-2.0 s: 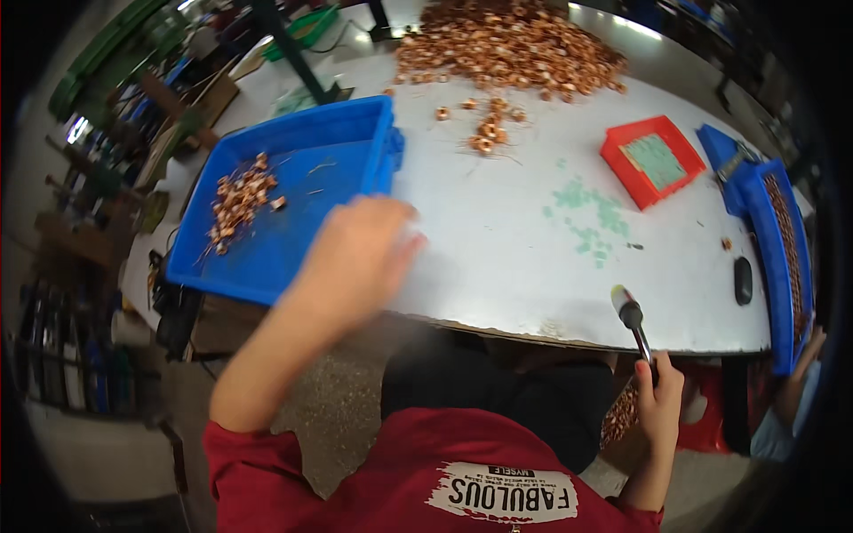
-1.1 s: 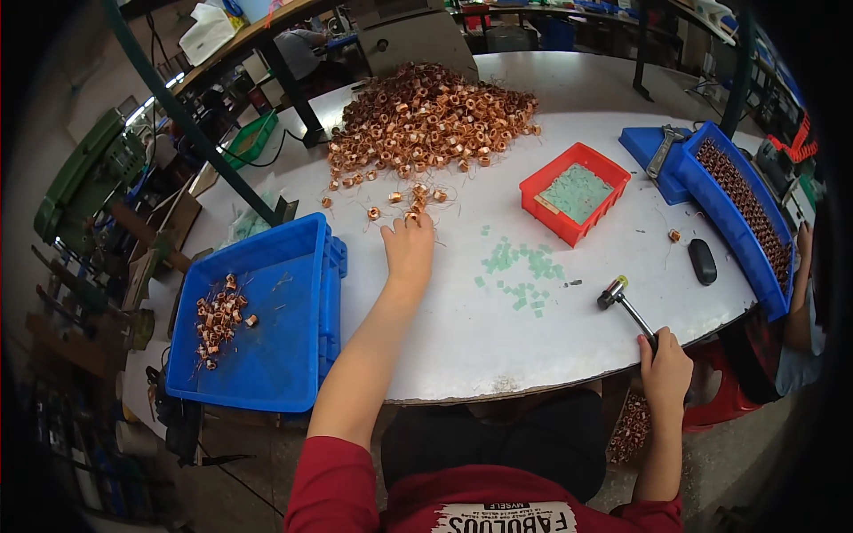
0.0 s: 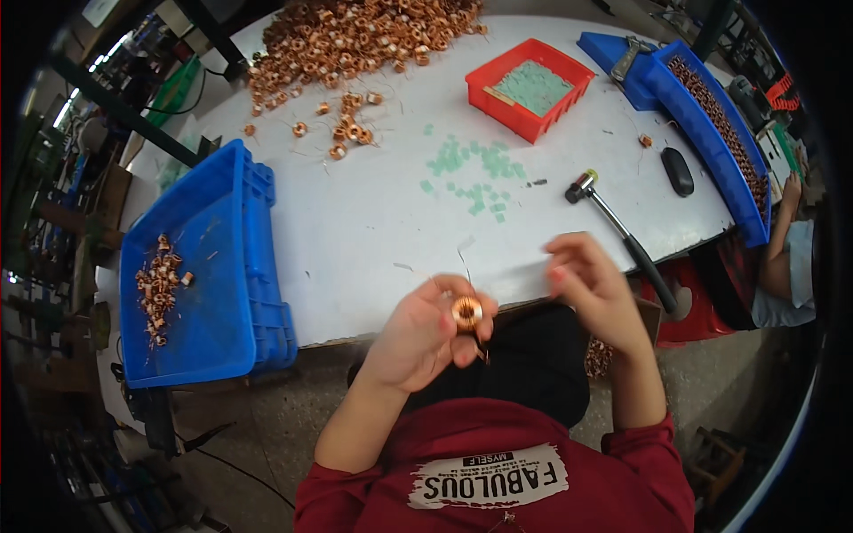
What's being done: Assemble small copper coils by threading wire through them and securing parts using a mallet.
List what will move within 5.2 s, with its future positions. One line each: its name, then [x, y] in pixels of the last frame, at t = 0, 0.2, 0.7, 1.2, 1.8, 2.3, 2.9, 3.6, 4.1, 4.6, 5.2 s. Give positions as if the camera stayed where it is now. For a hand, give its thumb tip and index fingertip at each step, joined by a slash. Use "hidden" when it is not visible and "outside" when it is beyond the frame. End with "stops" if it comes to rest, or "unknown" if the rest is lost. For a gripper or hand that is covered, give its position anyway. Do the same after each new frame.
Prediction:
small copper coil: [467, 313] [492, 360] [473, 367] [474, 382] [438, 349] [433, 355] [472, 387] [471, 390] [437, 363] [423, 358] [412, 342]
left hand: [445, 314]/[465, 282] [478, 368]/[499, 332] [463, 375]/[477, 348] [464, 398]/[485, 370] [432, 364]/[441, 327] [417, 366]/[429, 329] [484, 397]/[473, 343] [479, 407]/[473, 360] [452, 370]/[443, 333] [421, 360]/[426, 333] [423, 354]/[409, 328]
right hand: [556, 281]/[547, 252] [506, 322]/[486, 302] [481, 407]/[488, 400] [460, 330]/[469, 365] [479, 391]/[479, 392] [463, 407]/[460, 403] [473, 338]/[469, 361] [497, 350]/[503, 380] [481, 348]/[472, 349] [449, 391]/[442, 389] [466, 384]/[457, 384]

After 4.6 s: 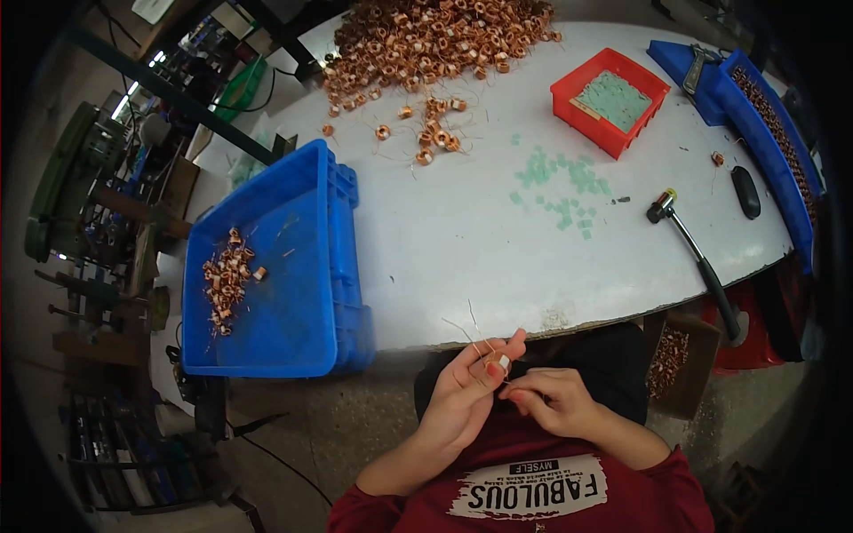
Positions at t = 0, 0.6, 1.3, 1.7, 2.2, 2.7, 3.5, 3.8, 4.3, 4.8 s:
small copper coil: [497, 365] [487, 348] [542, 374] [551, 384] [532, 381] [507, 355] [515, 356] [542, 338] stops
small pale green spacer: hidden hidden hidden hidden [589, 213] [592, 244] hidden hidden hidden [564, 332]
left hand: [496, 367]/[502, 340] [498, 361]/[486, 334] [553, 384]/[556, 362] [554, 394]/[557, 387] [531, 391]/[541, 384] [502, 360]/[527, 346] [518, 370]/[535, 353] [543, 355]/[550, 353] [536, 353]/[545, 364] [532, 344]/[543, 354]
right hand: [517, 399]/[510, 397] [533, 392]/[525, 393] [559, 369]/[552, 371] [575, 350]/[574, 366] [601, 219]/[598, 214] [596, 252]/[595, 240] [545, 365]/[529, 357] [557, 352]/[545, 345] [566, 342]/[559, 336] [573, 333]/[567, 327]

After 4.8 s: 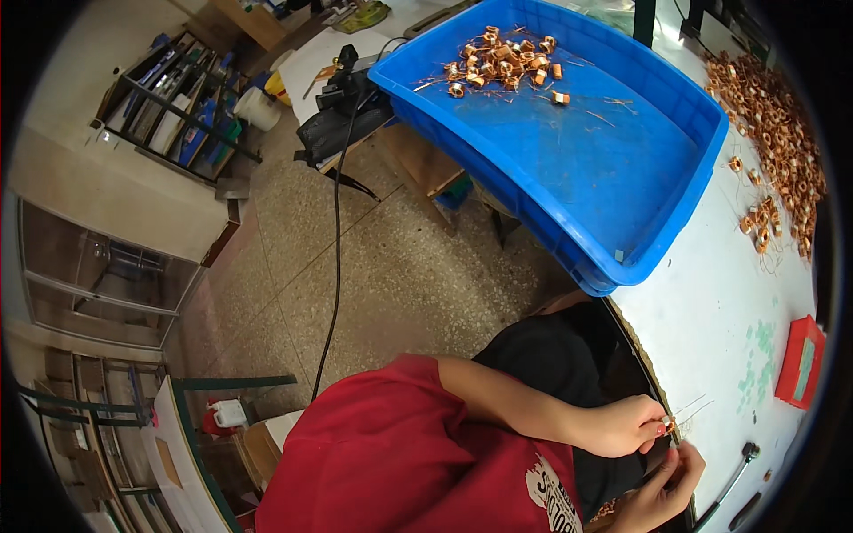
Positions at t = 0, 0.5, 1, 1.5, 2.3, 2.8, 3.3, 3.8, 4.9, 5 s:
black-handled mallet: [720, 500] [720, 500] [720, 500] [720, 500] [720, 500] [720, 500] hidden [711, 481] [708, 473] [713, 478]
small copper coil: [668, 424] [646, 429] [651, 428] [654, 429] [651, 423] [659, 418] [675, 401] [682, 402] stops
small pale green spacer: [673, 441] [650, 443] [650, 436] hidden hidden [660, 422] [677, 403] [685, 405] stops
left hand: [659, 424]/[654, 438] [643, 439]/[651, 445] [644, 435]/[649, 444] [640, 438]/[656, 435] [638, 437]/[654, 429] [649, 422]/[652, 435] [663, 404]/[671, 408] [679, 401]/[683, 412] [679, 405]/[679, 422] [679, 405]/[679, 422]
right hand: [674, 448]/[679, 441] [649, 460]/[662, 451] [645, 451]/[661, 437] [648, 451]/[656, 440] [657, 439]/[667, 425] [728, 486]/[749, 484] [723, 513]/[718, 505] [693, 484]/[675, 498] [700, 480]/[678, 497] [693, 473]/[675, 494]

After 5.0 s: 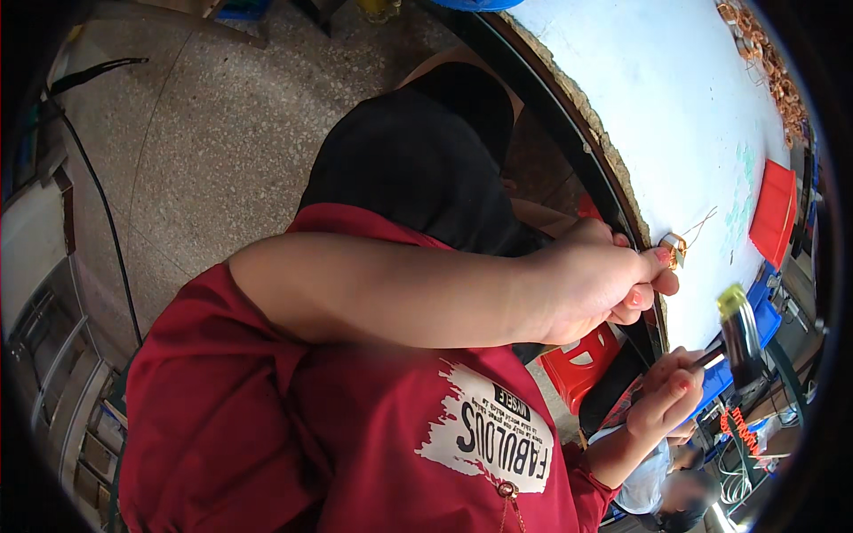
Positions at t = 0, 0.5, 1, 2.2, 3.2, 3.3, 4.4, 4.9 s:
black-handled mallet: [702, 361] [697, 355] [721, 378] [709, 364] [664, 351] [666, 351] [697, 319] [697, 319]
small copper coil: [672, 249] [670, 248] [672, 246] [630, 280] hidden hidden hidden hidden
left hand: [660, 252]/[666, 285] [661, 250]/[668, 279] [658, 253]/[664, 279] [632, 307]/[629, 290] unknown
right hand: [680, 353]/[651, 361] [695, 373]/[664, 372] [698, 376]/[669, 371] [686, 370]/[658, 369] [649, 352]/[632, 355] [652, 353]/[635, 356] [533, 329]/[559, 329] [531, 257]/[549, 261]

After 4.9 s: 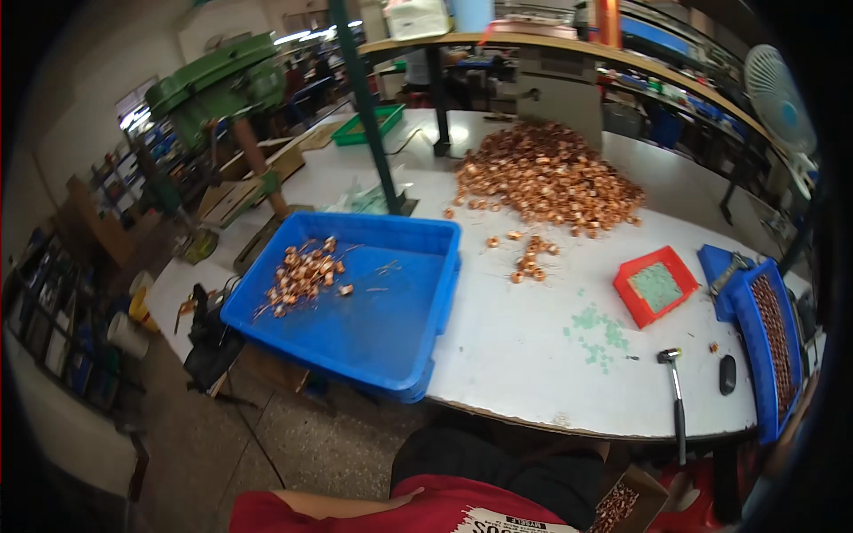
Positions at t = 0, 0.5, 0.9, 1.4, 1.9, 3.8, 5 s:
left hand: [451, 480]/[456, 482] [477, 446]/[478, 460] [490, 418]/[504, 421] [493, 359]/[524, 361] outside/[669, 531] unknown
right hand: [580, 481]/[589, 472] [601, 497]/[618, 494] [640, 462]/[646, 451] [656, 451]/[656, 435] unknown

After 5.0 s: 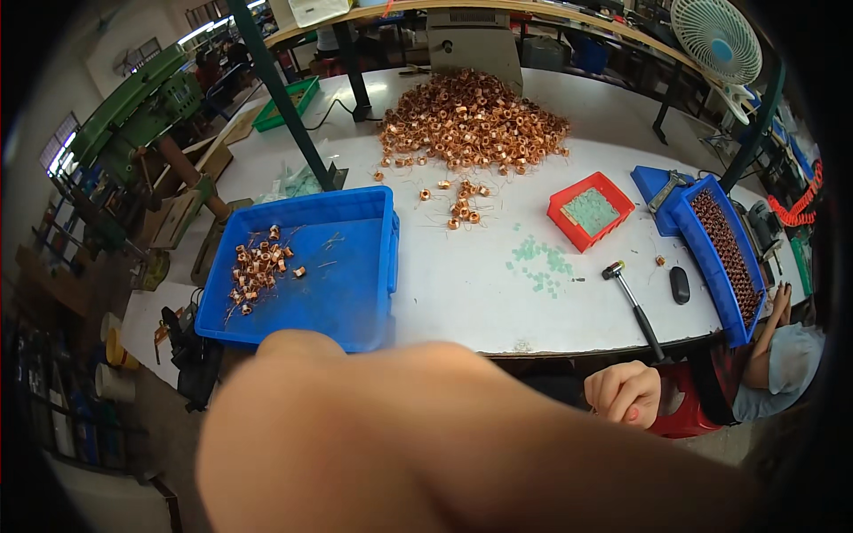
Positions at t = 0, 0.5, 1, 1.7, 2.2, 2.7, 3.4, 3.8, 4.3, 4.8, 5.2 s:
right hand: [620, 422]/[602, 428] [591, 410]/[578, 416] [543, 403]/[528, 405] [506, 443]/[494, 443] [523, 458]/[512, 450] [554, 459]/[539, 446] [461, 189]/[458, 185] [703, 36]/[712, 11] unknown

